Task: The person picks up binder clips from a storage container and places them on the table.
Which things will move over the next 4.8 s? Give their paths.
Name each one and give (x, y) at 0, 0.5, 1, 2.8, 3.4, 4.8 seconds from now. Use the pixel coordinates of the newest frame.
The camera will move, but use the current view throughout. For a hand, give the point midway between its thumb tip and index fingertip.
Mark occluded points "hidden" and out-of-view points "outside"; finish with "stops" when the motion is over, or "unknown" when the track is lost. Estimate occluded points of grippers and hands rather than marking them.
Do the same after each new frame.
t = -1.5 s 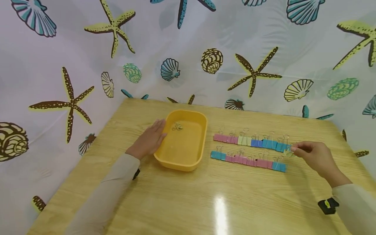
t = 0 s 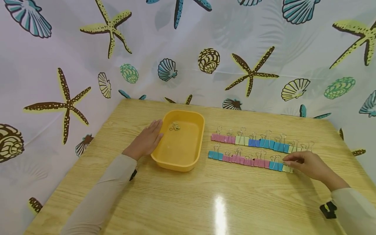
right hand: (280, 160) (275, 145) (227, 126) unknown

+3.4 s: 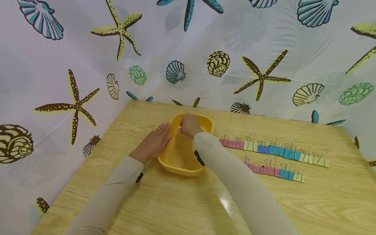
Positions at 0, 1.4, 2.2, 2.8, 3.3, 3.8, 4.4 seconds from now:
pale yellow binder clip: (179, 131) (184, 136) (221, 133) (268, 142) (307, 160) (313, 180) (311, 179)
right hand: (184, 129) (186, 132) (220, 128) (267, 136) (302, 154) (304, 170) (303, 169)

